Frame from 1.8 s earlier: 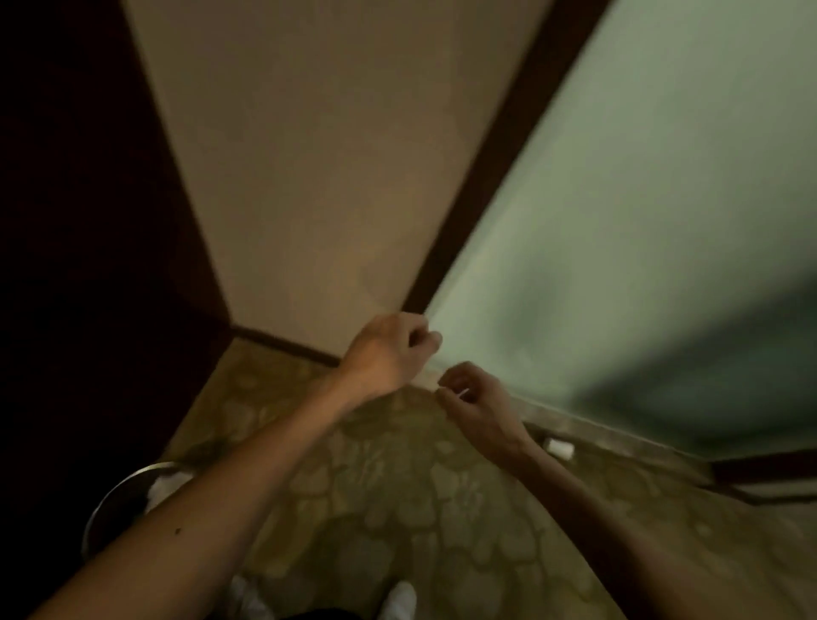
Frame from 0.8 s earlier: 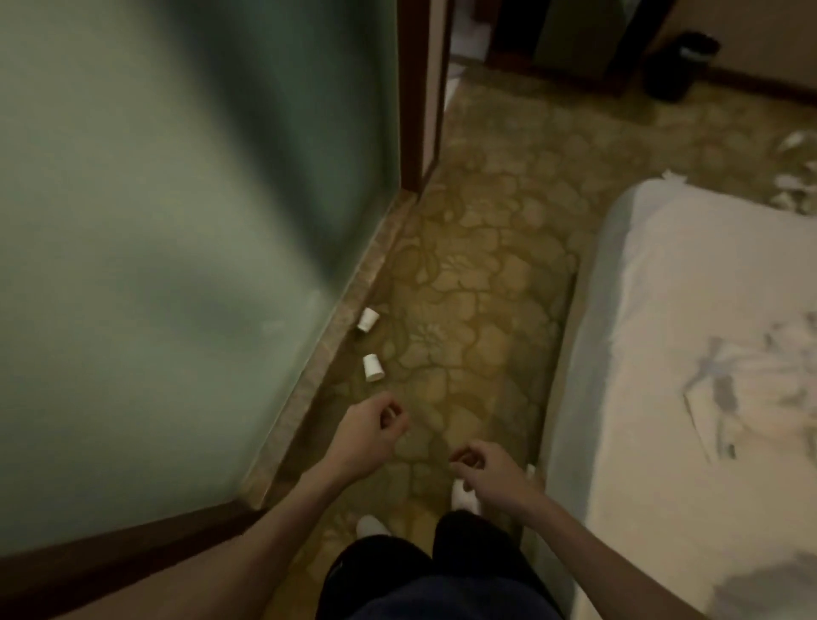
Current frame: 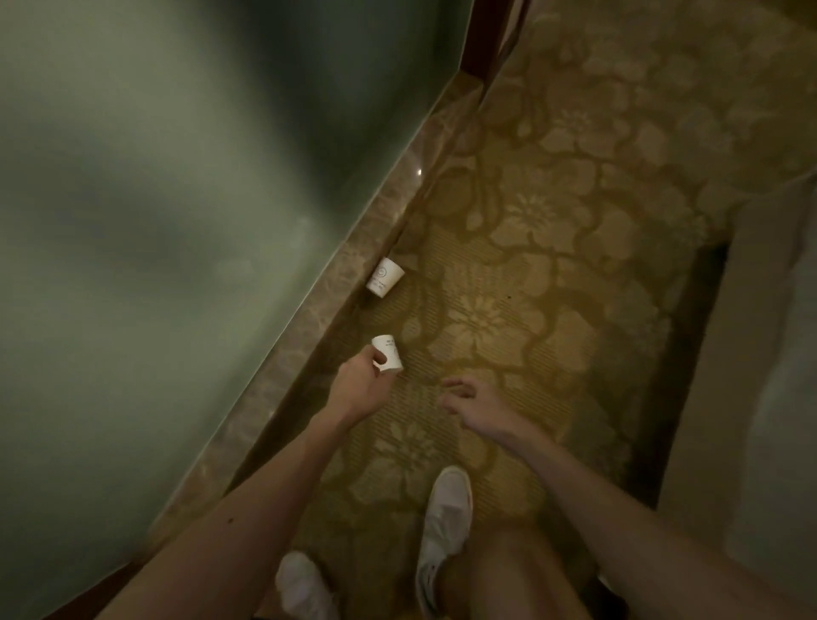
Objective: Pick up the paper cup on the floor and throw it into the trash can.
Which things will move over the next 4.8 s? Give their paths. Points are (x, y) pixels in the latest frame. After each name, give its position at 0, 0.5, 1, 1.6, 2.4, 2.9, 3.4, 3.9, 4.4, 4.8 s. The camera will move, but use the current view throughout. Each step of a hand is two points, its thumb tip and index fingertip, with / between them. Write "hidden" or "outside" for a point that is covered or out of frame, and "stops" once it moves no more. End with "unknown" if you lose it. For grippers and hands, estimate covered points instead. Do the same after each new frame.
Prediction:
white smiley paper cup: (387, 353) (399, 351) (500, 446) (524, 466) (410, 322) (385, 312) (368, 301) (379, 332) (433, 372) hidden
white smiley paper cup: (384, 276) (384, 276) (384, 276) (384, 276) (384, 276) (399, 273) (420, 300) (417, 307) (523, 315) hidden
patterned paper cup: hidden (586, 540) (586, 540) (521, 454) (437, 344) (433, 328) (435, 319) (439, 324) (620, 363) hidden
left hand: (394, 369)/(386, 362) (410, 362)/(391, 337) (508, 449)/(509, 415) (534, 472)/(537, 440) (428, 310)/(415, 294) (406, 291)/(388, 269) (408, 317)/(404, 291) (419, 322)/(402, 310) (533, 357)/(494, 333) unknown
right hand: (433, 394)/(435, 384) (402, 394)/(407, 364) (548, 505)/(565, 492) (591, 545)/(590, 543) (439, 346)/(446, 345) (438, 329)/(443, 329) (441, 311)/(441, 297) (445, 315)/(448, 307) (587, 325)/(603, 305) unknown

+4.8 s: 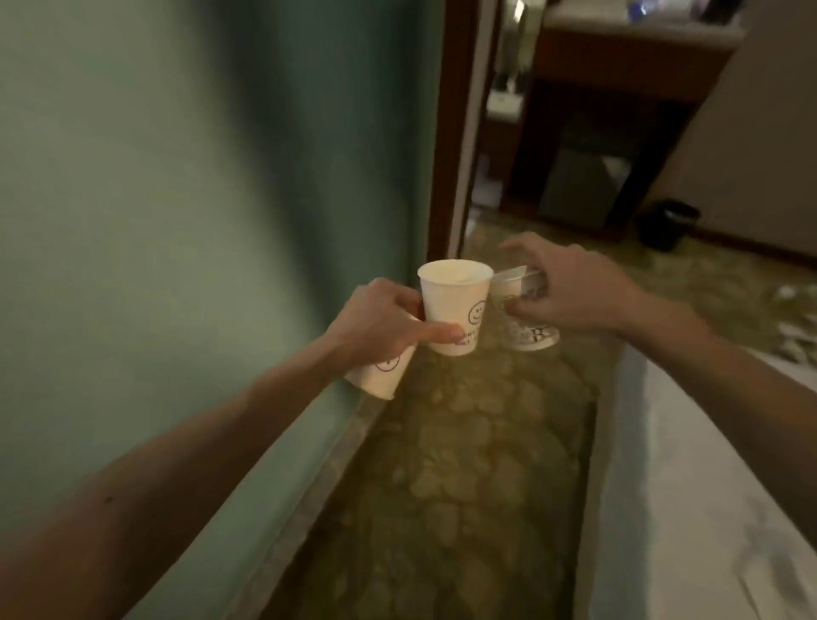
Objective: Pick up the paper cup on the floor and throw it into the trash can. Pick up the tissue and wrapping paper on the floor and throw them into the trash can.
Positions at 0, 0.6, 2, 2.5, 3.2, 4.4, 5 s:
white smiley paper cup: (382, 371) hidden outside outside hidden hidden hidden
white smiley paper cup: (454, 304) hidden outside outside hidden hidden hidden
patterned paper cup: (525, 308) hidden outside outside hidden hidden hidden

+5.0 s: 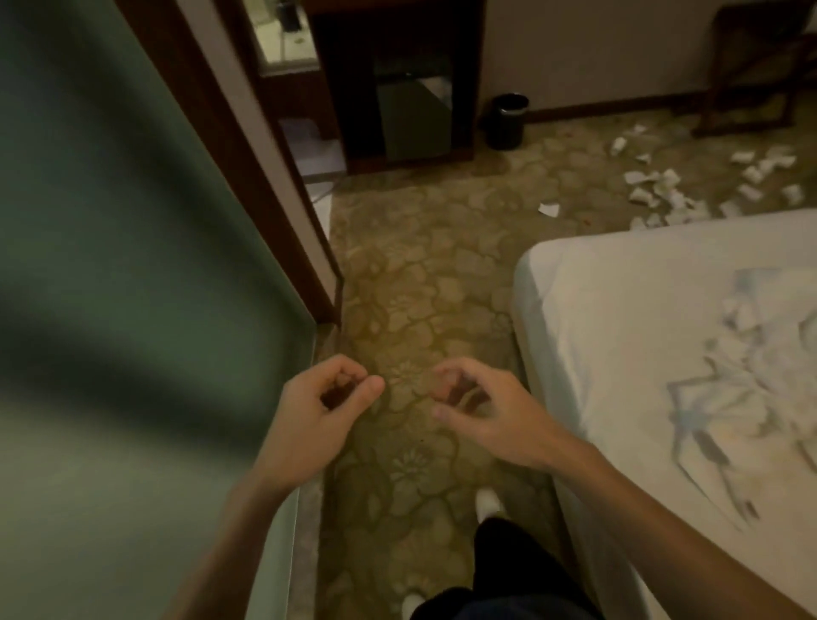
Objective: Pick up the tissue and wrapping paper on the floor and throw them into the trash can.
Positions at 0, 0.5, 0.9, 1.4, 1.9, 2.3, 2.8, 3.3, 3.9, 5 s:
square white tissue: (549, 210) (549, 210) (549, 210) (549, 210) (549, 210) (549, 210) (551, 211) (575, 205) (585, 221) hidden
left hand: (379, 382)/(377, 393) (463, 196)/(463, 207) (482, 123)/(480, 132) (536, 100)/(531, 99) (552, 106)/(550, 109) (552, 157)/(549, 161) (543, 212)/(555, 209) (577, 202)/(577, 206) (585, 224)/(589, 223) (614, 219)/(617, 221)
right hand: (428, 406)/(424, 374) (476, 235)/(479, 224) (497, 146)/(500, 142) (534, 105)/(538, 104) (557, 116)/(559, 117) (556, 164)/(555, 166) (550, 209)/(555, 212) (575, 202)/(577, 208) (591, 223)/(593, 224) (628, 218)/(643, 222)

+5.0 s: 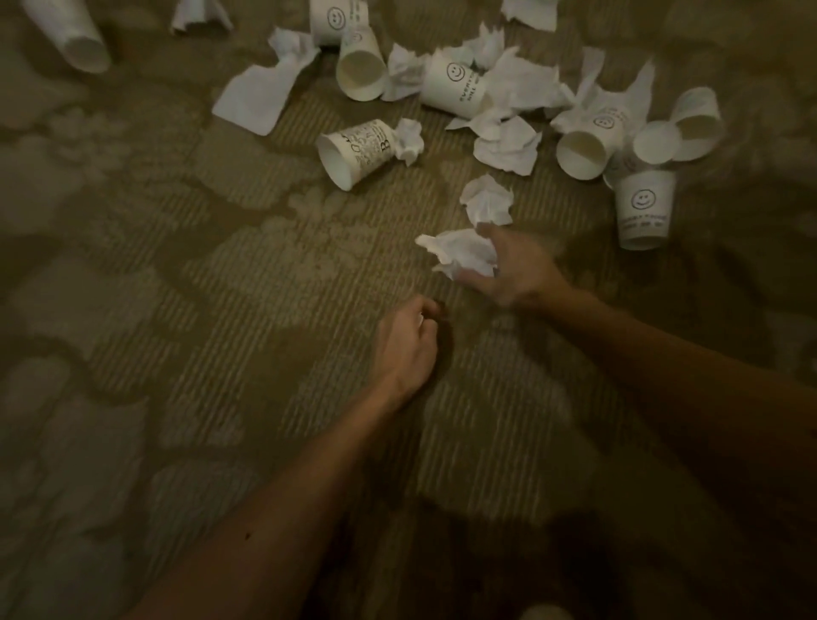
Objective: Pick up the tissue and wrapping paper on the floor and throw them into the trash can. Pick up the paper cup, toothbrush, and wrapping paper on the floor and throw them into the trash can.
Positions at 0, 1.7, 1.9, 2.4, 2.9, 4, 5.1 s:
crumpled white tissue: (460, 251) (267, 179) hidden hidden hidden hidden hidden
small crumpled white tissue: (486, 201) (282, 163) hidden hidden hidden hidden hidden
left hand: (428, 315)/(445, 311) (183, 121)/(274, 154) unknown
right hand: (454, 267)/(481, 227) (250, 76)/(223, 160) unknown

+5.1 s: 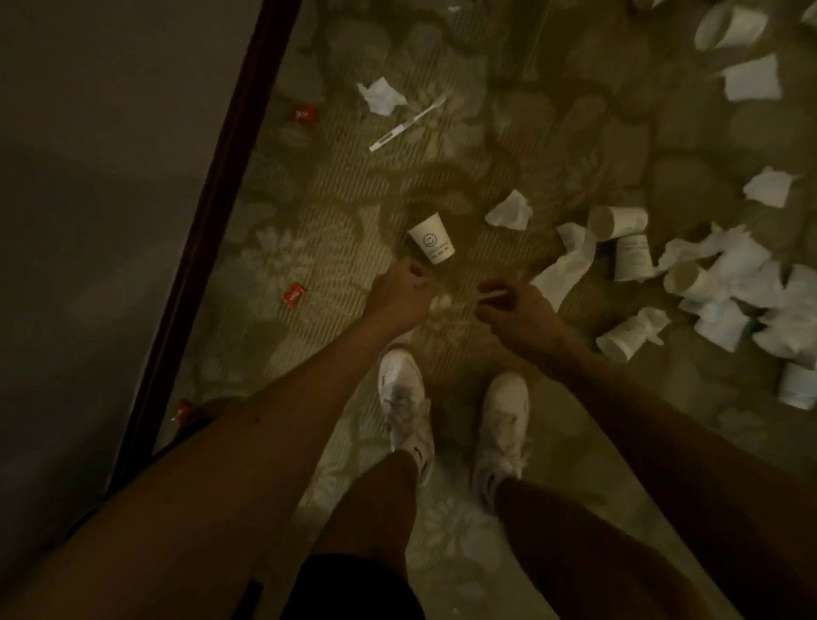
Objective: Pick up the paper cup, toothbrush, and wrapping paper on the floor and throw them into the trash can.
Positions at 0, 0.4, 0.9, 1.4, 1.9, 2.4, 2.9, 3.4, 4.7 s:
red candy wrapper: (183, 412) (183, 412) (183, 412) (183, 412) (217, 358) (255, 300) hidden hidden hidden
white smiley paper cup: (431, 239) (434, 236) (341, 251) (318, 277) (255, 330) (288, 259) (386, 198) (407, 183) (210, 310)
red candy wrapper: (304, 114) (304, 114) (304, 114) (304, 114) (304, 114) (304, 114) (304, 114) (325, 125) (224, 385)
white toothbrush: (407, 124) (407, 124) (407, 124) (407, 124) (407, 124) (407, 124) (407, 124) (407, 124) (148, 313)
left hand: (436, 280)/(428, 275) (433, 237)/(408, 217) (334, 278)/(310, 264) (311, 309)/(300, 296) (190, 399)/(159, 412) (251, 288)/(268, 303) (304, 152)/(289, 126) (331, 127)/(318, 122) (165, 323)/(208, 342)
right hand: (475, 304)/(476, 283) (434, 255)/(436, 232) (342, 279)/(335, 241) (319, 306)/(305, 266) (258, 358)/(244, 323) (279, 289)/(277, 245) (363, 217)/(380, 178) (388, 198)/(405, 164) (163, 339)/(208, 277)

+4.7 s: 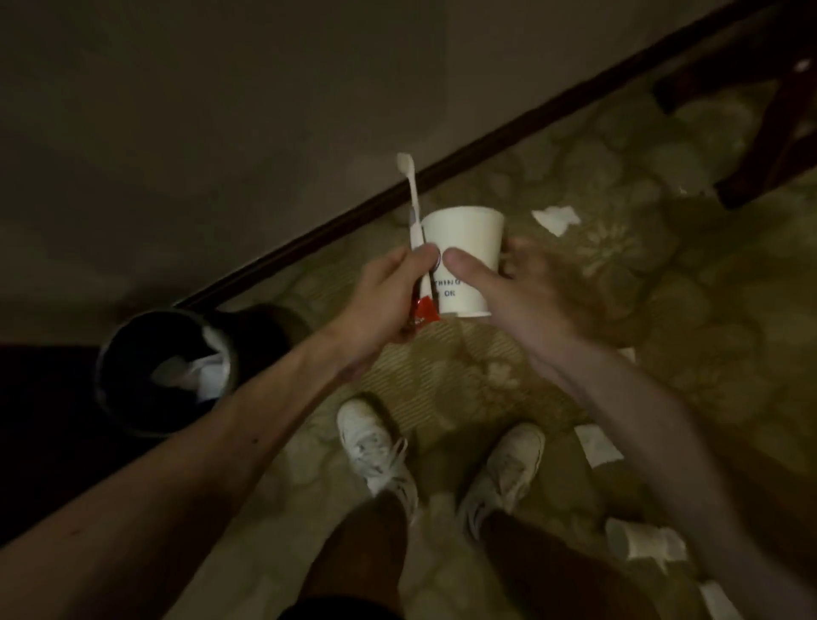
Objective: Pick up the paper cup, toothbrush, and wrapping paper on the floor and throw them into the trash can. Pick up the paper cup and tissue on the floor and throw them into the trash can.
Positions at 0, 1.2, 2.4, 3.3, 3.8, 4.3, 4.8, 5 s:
white smiley paper cup: (463, 260) (151, 382) hidden hidden hidden hidden hidden hidden
red candy wrapper: (425, 309) (125, 406) hidden hidden hidden hidden hidden hidden
white toothbrush: (416, 230) (159, 365) hidden hidden hidden hidden hidden hidden
long white tissue: hidden hidden (620, 440) (620, 440) (623, 465) (630, 471) (637, 477) (699, 510)
patterned paper cup: (636, 539) (636, 539) (636, 539) (627, 537) (681, 543) (667, 541) (716, 545) outside
white smiley paper cup: hidden hidden (692, 485) (692, 485) (692, 485) (686, 481) (687, 498) (776, 527)
left hand: (432, 245)/(440, 276) (113, 375)/(147, 379) outside (619, 470)/(647, 452) (665, 471)/(657, 460) (646, 472)/(714, 504) (680, 519)/(687, 498) (781, 554)/(761, 522)
right hand: (445, 255)/(473, 240) (140, 406)/(170, 388) outside (605, 549)/(629, 509) (653, 532)/(693, 531) (640, 532)/(675, 537) (721, 537)/(717, 527) outside

